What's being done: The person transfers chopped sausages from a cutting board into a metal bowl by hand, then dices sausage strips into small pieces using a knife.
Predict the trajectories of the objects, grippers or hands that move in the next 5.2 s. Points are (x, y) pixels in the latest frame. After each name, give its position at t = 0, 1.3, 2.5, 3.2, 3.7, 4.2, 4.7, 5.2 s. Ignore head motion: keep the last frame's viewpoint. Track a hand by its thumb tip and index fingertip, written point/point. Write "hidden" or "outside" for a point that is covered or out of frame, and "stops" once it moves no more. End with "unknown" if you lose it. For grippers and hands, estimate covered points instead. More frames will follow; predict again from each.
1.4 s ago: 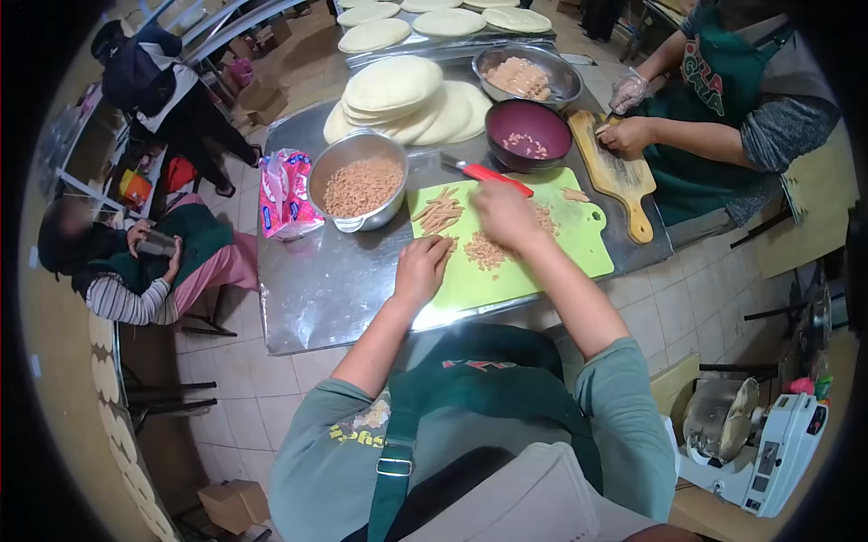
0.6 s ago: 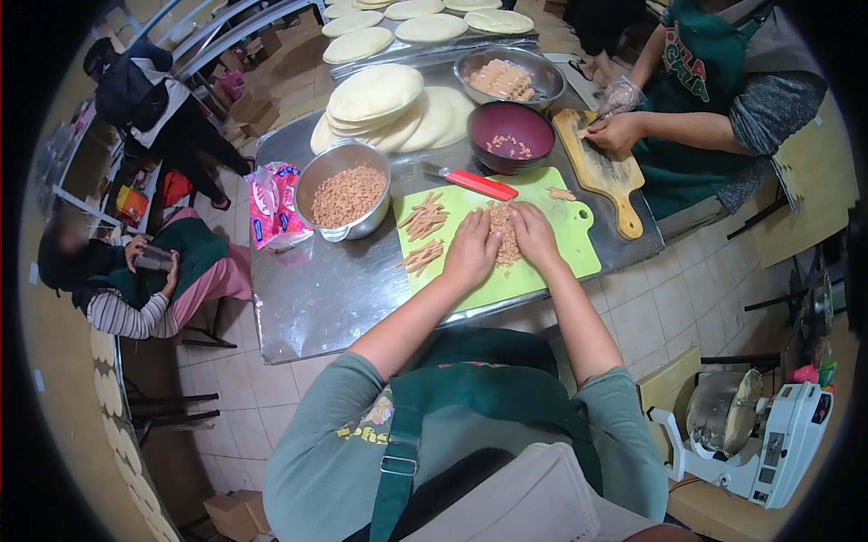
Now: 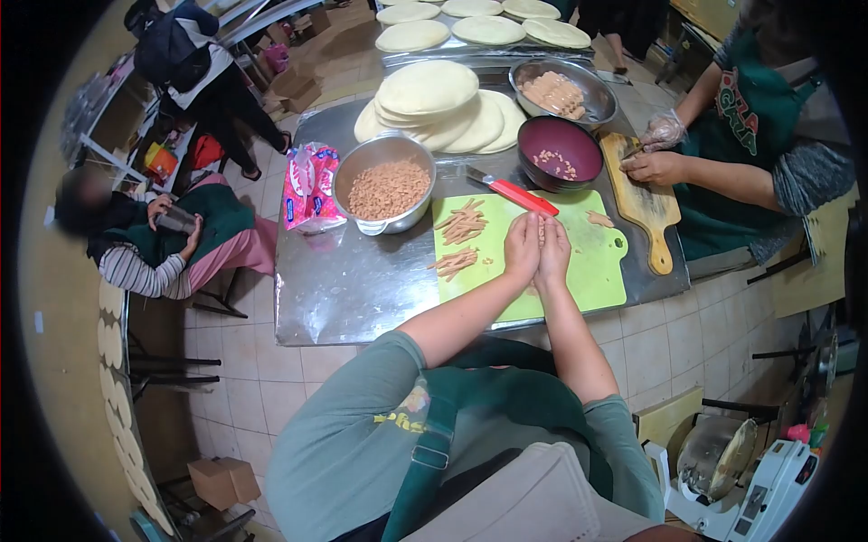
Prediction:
large handful of diced sausage: (540, 234) (369, 174) hidden hidden hidden hidden hidden hidden
small handful of diced sausage: hidden (525, 246) (525, 246) (525, 246) (525, 246) (529, 255) (521, 256) (546, 243)
left hand: (533, 216)/(541, 216) (331, 137)/(355, 133) (331, 144)/(340, 130) (401, 180)/(398, 162) (506, 311)/(512, 302) (503, 315)/(504, 309) stops
right hand: (550, 219)/(538, 213) (391, 104)/(380, 123) (375, 185)/(367, 158) (530, 218)/(528, 211) (544, 244)/(550, 226) (517, 282)/(551, 239) (501, 259)/(507, 251) (534, 207)/(539, 221)

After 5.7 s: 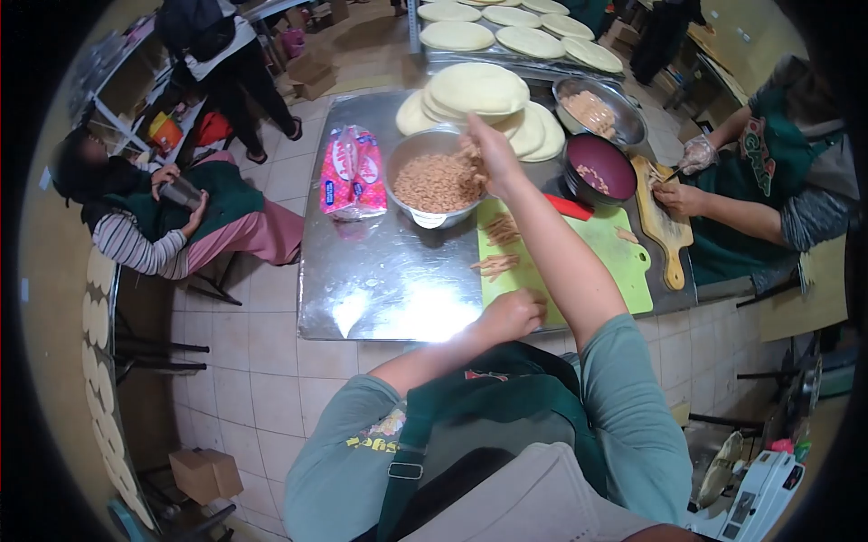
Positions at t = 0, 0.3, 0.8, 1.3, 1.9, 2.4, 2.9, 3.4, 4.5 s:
red-handled utility knife: (560, 205) (560, 205) (560, 205) (560, 205) (563, 209) (596, 267) (602, 288) (591, 289) (582, 277)
small handful of diced sausage: (473, 157) (442, 135) (432, 163) hidden hidden hidden hidden hidden hidden
bunch of sausage strips: (496, 266) (496, 266) (496, 266) (496, 266) (501, 259) (505, 257) (553, 256) (561, 254) (563, 254)
left hand: (540, 319)/(539, 315) (541, 319)/(543, 313) (539, 320)/(541, 314) (541, 316)/(544, 308) (503, 273)/(499, 250) (507, 270)/(508, 255) (554, 271)/(557, 256) (568, 262)/(569, 253) (571, 263)/(570, 255)
right hand: (467, 116)/(462, 132) (425, 114)/(424, 117) (423, 152)/(417, 148) (506, 156)/(505, 151) (567, 218)/(562, 210) (595, 298)/(595, 273) (600, 317)/(602, 294) (590, 319)/(597, 294) (580, 311)/(585, 282)

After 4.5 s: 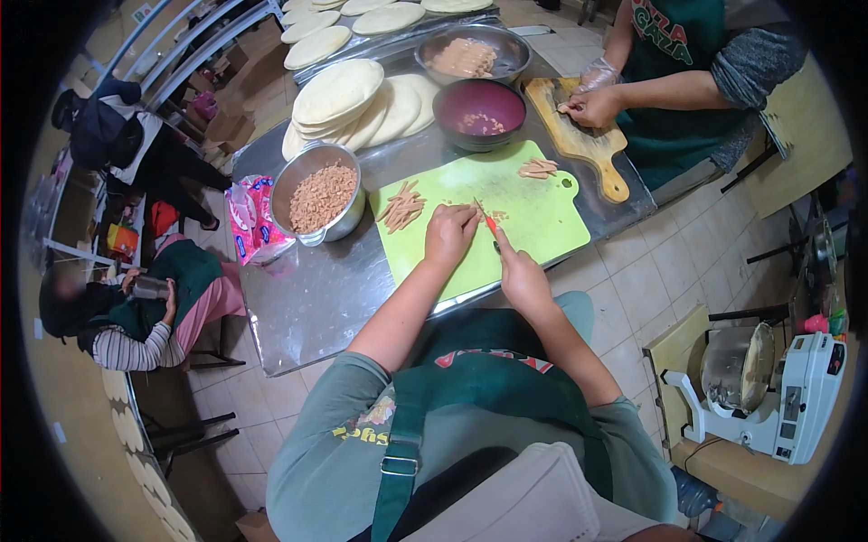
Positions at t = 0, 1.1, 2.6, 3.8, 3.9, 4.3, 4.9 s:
red-handled utility knife: (494, 229) (491, 233) (486, 236) (481, 239) (488, 252) (476, 240) (474, 242)
left hand: (479, 219)/(476, 211) (476, 218)/(474, 211) (471, 222)/(468, 219) stops
right hand: (507, 264)/(501, 232) (507, 271)/(498, 234) (502, 267)/(495, 234) (501, 272)/(493, 240) (508, 288)/(501, 256) (499, 271)/(488, 236) (498, 271)/(486, 236)

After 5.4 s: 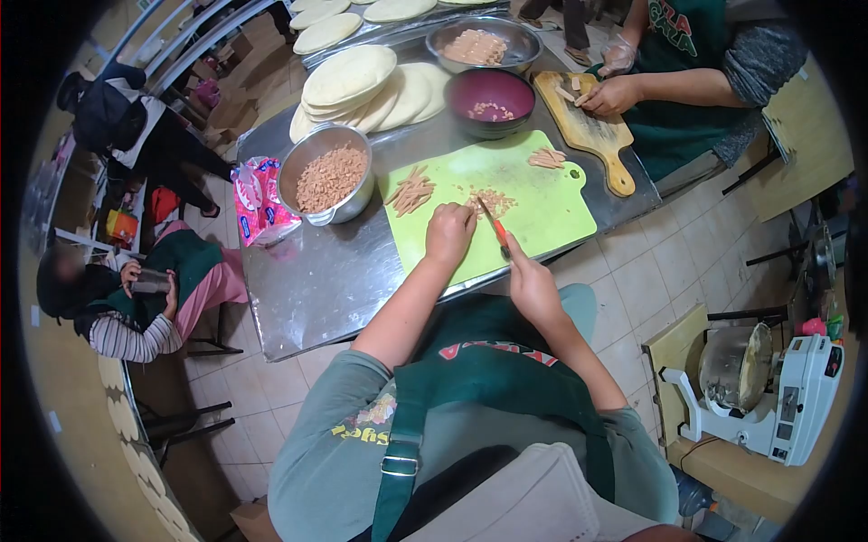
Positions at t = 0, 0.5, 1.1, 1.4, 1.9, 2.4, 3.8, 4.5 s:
red-handled utility knife: (498, 228) (502, 242) (502, 242) (490, 233) (499, 251) (484, 229) (478, 236) (475, 238)
bunch of sausage strips: (473, 207) (472, 208) (471, 210) (468, 210) (469, 213) (466, 213) (458, 223) (455, 224)
left hand: (475, 215)/(470, 216) (472, 216)/(468, 215) (470, 217)/(467, 217) (470, 217)/(466, 217) (467, 217)/(465, 216) (466, 220)/(465, 218) (460, 224)/(457, 224) (458, 226)/(455, 226)
right hand: (513, 265)/(510, 232) (517, 279)/(512, 245) (520, 276)/(513, 244) (508, 265)/(499, 232) (518, 287)/(510, 255) (501, 264)/(493, 232) (498, 273)/(488, 238) (496, 273)/(485, 240)

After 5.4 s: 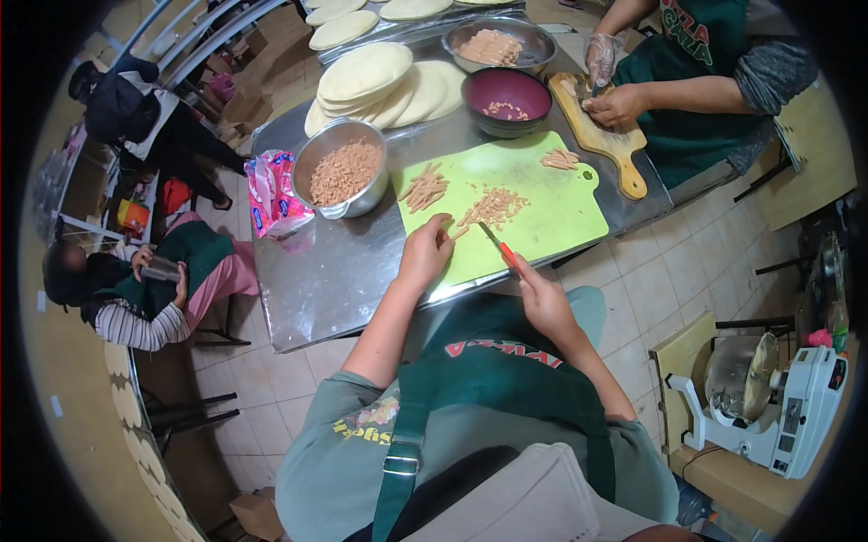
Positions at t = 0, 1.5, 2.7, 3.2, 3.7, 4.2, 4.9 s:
red-handled utility knife: (505, 252) (490, 237) (483, 243) (486, 246) (492, 257) stops
left hand: (453, 243)/(446, 216) (468, 222)/(462, 219) (464, 225)/(458, 226) (460, 229)/(459, 226) (458, 227)/(452, 227) stops
right hand: (524, 283)/(518, 254) (508, 270)/(500, 239) (503, 280)/(490, 245) (506, 280)/(495, 246) (513, 294)/(501, 260) stops

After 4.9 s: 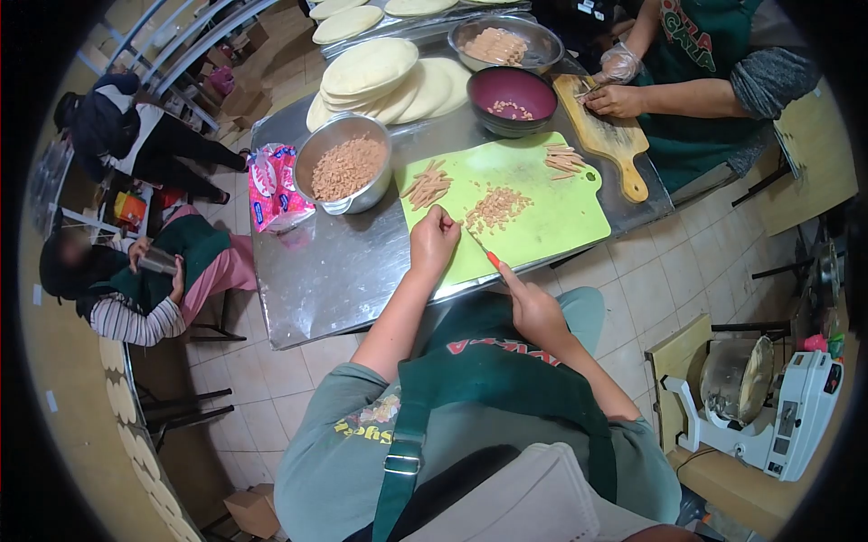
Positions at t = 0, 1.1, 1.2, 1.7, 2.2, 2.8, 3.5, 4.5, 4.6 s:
red-handled utility knife: (494, 260) (521, 238) (524, 239) (604, 246) (629, 252) (622, 254) (579, 243) (522, 188) (522, 188)
bunch of sausage strips: (564, 160) (564, 160) (564, 160) (564, 160) (569, 168) (569, 161) (455, 182) (449, 234) (451, 234)
left hand: (457, 223)/(445, 226) (508, 258)/(512, 225) (507, 252)/(505, 218) (551, 197)/(551, 160) (572, 181)/(576, 158) (577, 165)/(575, 157) (469, 190)/(462, 184) (460, 247)/(451, 221) (460, 248)/(451, 222)
right hand: (516, 296)/(505, 264) (545, 265)/(526, 244) (548, 266)/(529, 246) (613, 277)/(611, 248) (633, 279)/(634, 252) (626, 283)/(628, 256) (590, 273)/(588, 242) (481, 217)/(474, 199) (463, 225)/(456, 208)

